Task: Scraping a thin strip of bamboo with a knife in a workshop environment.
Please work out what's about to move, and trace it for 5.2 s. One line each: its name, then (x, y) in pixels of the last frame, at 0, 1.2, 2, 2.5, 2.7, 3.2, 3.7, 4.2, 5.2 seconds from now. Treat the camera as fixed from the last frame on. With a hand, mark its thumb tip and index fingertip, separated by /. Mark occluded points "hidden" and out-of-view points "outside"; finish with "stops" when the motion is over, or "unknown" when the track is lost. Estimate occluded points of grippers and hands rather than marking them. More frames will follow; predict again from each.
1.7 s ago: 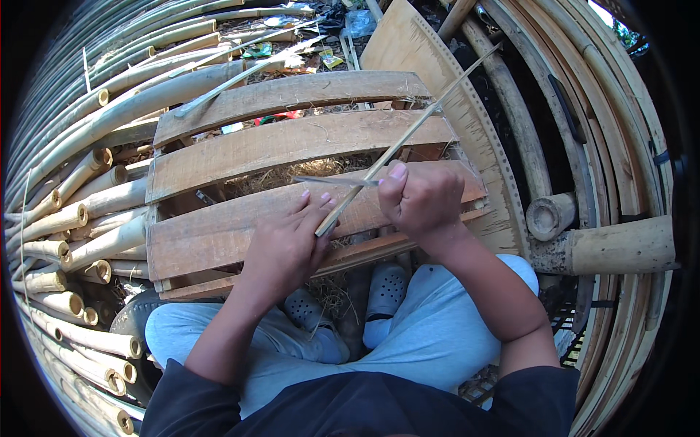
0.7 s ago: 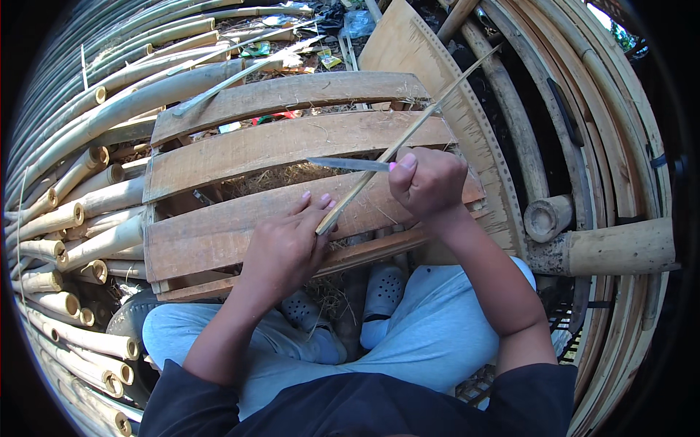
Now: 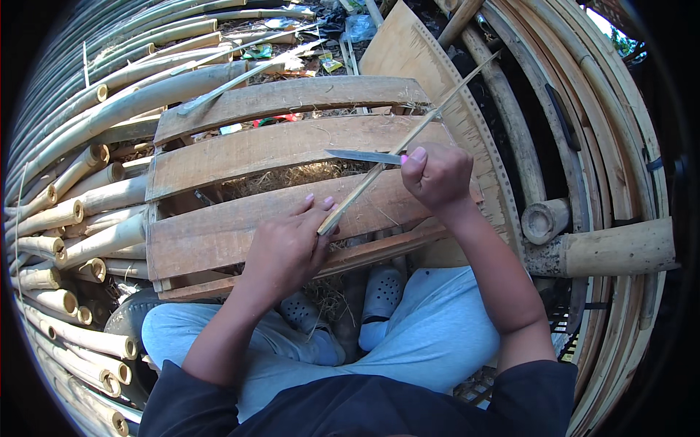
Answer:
knife with pink handle: (389, 158) (423, 121) (446, 111) (436, 107) (381, 167) (347, 195) (344, 204) (344, 212) (349, 212)
right hand: (421, 133)/(424, 154) (445, 115)/(446, 131) (457, 106)/(460, 127) (447, 117)/(451, 140) (395, 175)/(400, 180) (355, 211)/(375, 213) (353, 215)/(372, 211) (348, 228)/(373, 228) (362, 222)/(378, 222)

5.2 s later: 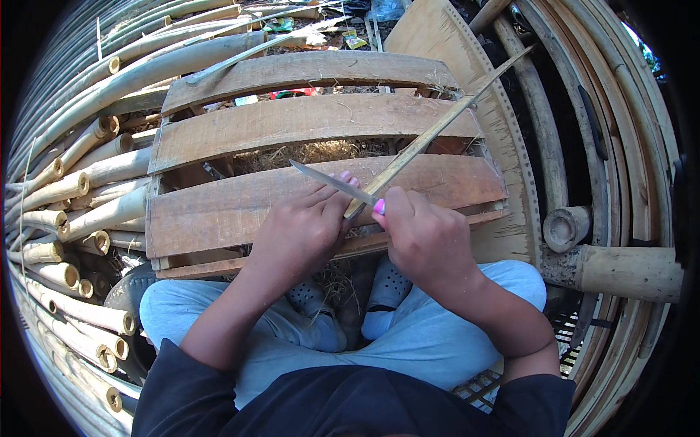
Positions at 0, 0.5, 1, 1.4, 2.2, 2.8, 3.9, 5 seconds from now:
thin bamboo strip: (435, 130) (437, 131) (436, 126) (436, 130) (433, 124) (425, 120) (432, 120) (431, 118)
knife with pink handle: (365, 199) (391, 199) (389, 179) (379, 197) (424, 134) (392, 159) (435, 117) (414, 141)
left hand: (342, 215)/(349, 190) (345, 216)/(352, 193) (350, 210)/(357, 179) (345, 216)/(349, 187) (337, 206)/(350, 176) (331, 201)/(344, 180) (337, 199)/(350, 185) (335, 196)/(343, 191)
right hand: (379, 211)/(396, 212) (414, 186)/(409, 214) (407, 181)/(411, 201) (411, 177)/(414, 191) (432, 131)/(435, 160) (416, 154)/(420, 181) (454, 117)/(454, 140) (435, 134)/(437, 154)

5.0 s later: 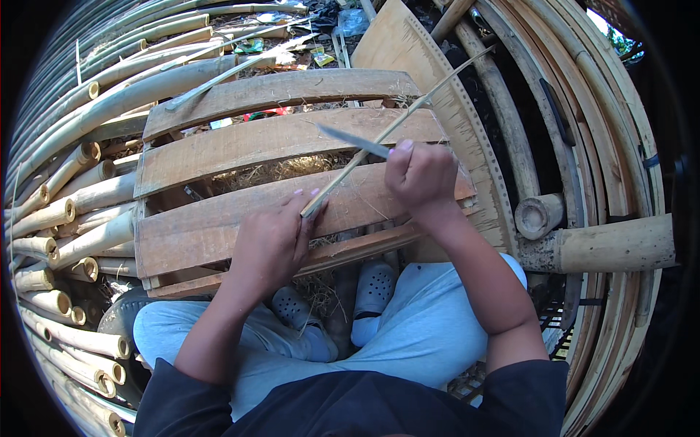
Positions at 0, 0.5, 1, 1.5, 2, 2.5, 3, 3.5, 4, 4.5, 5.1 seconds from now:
knife with pink handle: (378, 150) (404, 121) (384, 140) (337, 194) (362, 165) (340, 200) (344, 201) (346, 201) (342, 195) (323, 206) (333, 177)
left hand: (307, 207)/(315, 203) (308, 216)/(312, 198) (309, 215)/(317, 200) (310, 214)/(318, 203) (313, 224)/(314, 199) (313, 232)/(315, 202) (310, 231)/(318, 199) (313, 218)/(312, 202) stops
right hand: (397, 142)/(402, 160) (418, 124)/(423, 147) (403, 135)/(406, 161) (363, 173)/(374, 195) (383, 160)/(395, 182) (364, 189)/(377, 210) (366, 180)/(381, 202) (375, 177)/(381, 199) (364, 183)/(374, 204) (351, 193)/(364, 208) (356, 168)/(364, 186)

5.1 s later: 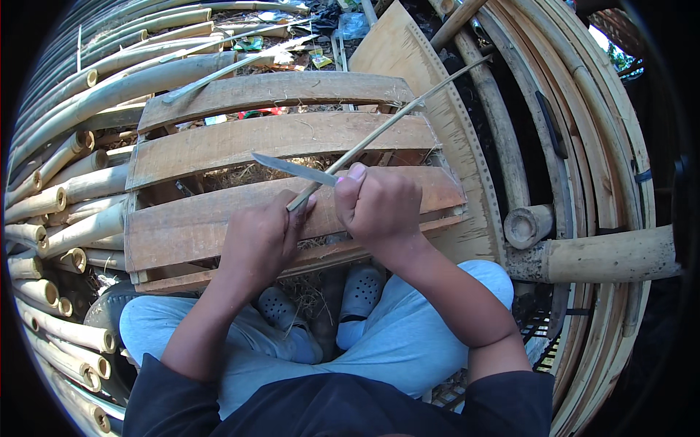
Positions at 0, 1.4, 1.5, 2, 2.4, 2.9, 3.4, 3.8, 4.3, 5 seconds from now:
thin bamboo strip: (385, 127) (429, 135) (426, 140) (426, 140) (426, 140) (412, 126) (416, 134) (415, 140) (409, 141) (409, 138)
knife with pink handle: (326, 179) hidden hidden (401, 179) (405, 166) (408, 150) (434, 126) (431, 124) (414, 133) (418, 127)
left hand: (300, 216)/(298, 199) (295, 208)/(304, 161) (282, 199)/(289, 147) (276, 193)/(292, 154) (245, 174)/(258, 116) (300, 201)/(297, 183) (318, 214)/(314, 198) (325, 224)/(326, 213) (330, 229)/(338, 206) (330, 219)/(334, 198)
right hand: (350, 171)/(357, 189) (370, 173)/(373, 198) (393, 170)/(392, 197) (432, 163)/(428, 193) (389, 167)/(402, 200) (392, 167)/(410, 181) (398, 143)/(413, 163) (387, 145)/(410, 164) (397, 155)/(410, 174) (382, 150)/(406, 168)

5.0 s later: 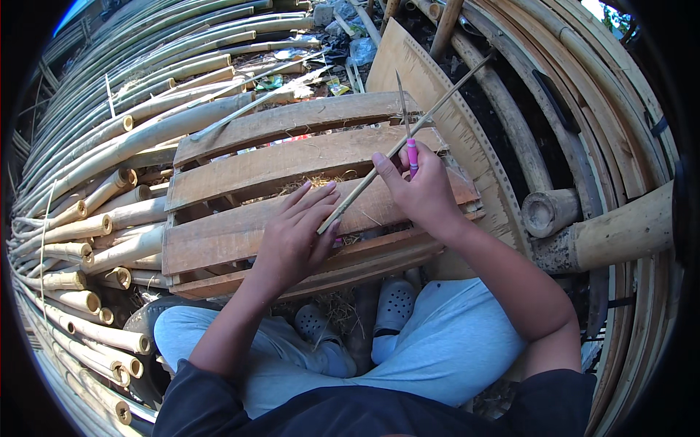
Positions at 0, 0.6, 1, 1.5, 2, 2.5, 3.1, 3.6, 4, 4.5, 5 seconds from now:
thin bamboo strip: (402, 142) (412, 144) (403, 140) (400, 138) (397, 137) (395, 136) (391, 136) stops
knife with pink handle: (408, 130) (416, 128) (344, 203) (330, 200) (333, 196) (334, 184) (349, 179) (354, 171) (350, 175) (333, 189) (332, 189)
left hand: (336, 225)/(338, 205) (342, 229)/(346, 209) (334, 230)/(335, 210) (326, 228)/(331, 208) (327, 223)/(330, 203) (327, 214)/(332, 207) (325, 212)/(333, 218) (323, 211)/(331, 208) (323, 210)/(331, 211) (326, 211)/(329, 207) (320, 207)/(329, 206)
right hand: (377, 157)/(405, 171) (392, 156)/(414, 166) (353, 215)/(369, 219) (332, 223)/(352, 220) (344, 206)/(360, 201) (343, 197)/(359, 194) (361, 172)/(380, 177) (354, 178)/(378, 178) (352, 186)/(375, 188) (336, 202)/(360, 201) (347, 190)/(370, 189)

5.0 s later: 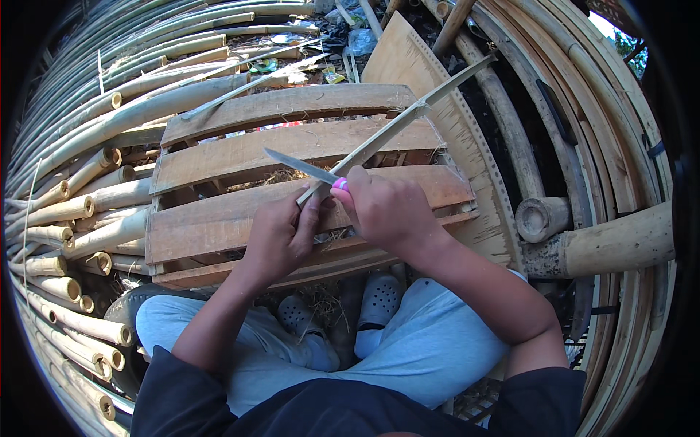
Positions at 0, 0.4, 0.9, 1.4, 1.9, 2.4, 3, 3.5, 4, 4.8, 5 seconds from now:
thin bamboo strip: (393, 129) (392, 128) (395, 129) (394, 126) (392, 127) (394, 126) (393, 129) (392, 129) (394, 127) (406, 136) (406, 138)
knife with pink handle: (329, 178) (339, 174) (343, 168) (353, 154) (331, 175) (350, 154) (338, 170) (347, 167) (383, 125) (382, 152) (379, 156)
left hand: (317, 197)/(325, 196) (318, 197)/(327, 196) (319, 200)/(321, 201) (320, 197)/(326, 195) (315, 196)/(324, 196) (317, 197)/(326, 200) (318, 200)/(322, 203) (318, 199)/(325, 201) (317, 196)/(329, 198) (326, 220)/(336, 194) (328, 218)/(336, 200)
right hand: (345, 181)/(368, 181) (341, 186)/(367, 185) (338, 190)/(364, 186) (355, 169)/(380, 172) (334, 191)/(361, 187) (339, 172)/(369, 170) (340, 185)/(366, 181) (359, 169)/(383, 171) (387, 138)/(406, 144) (367, 154)/(393, 181) (366, 168)/(387, 178)

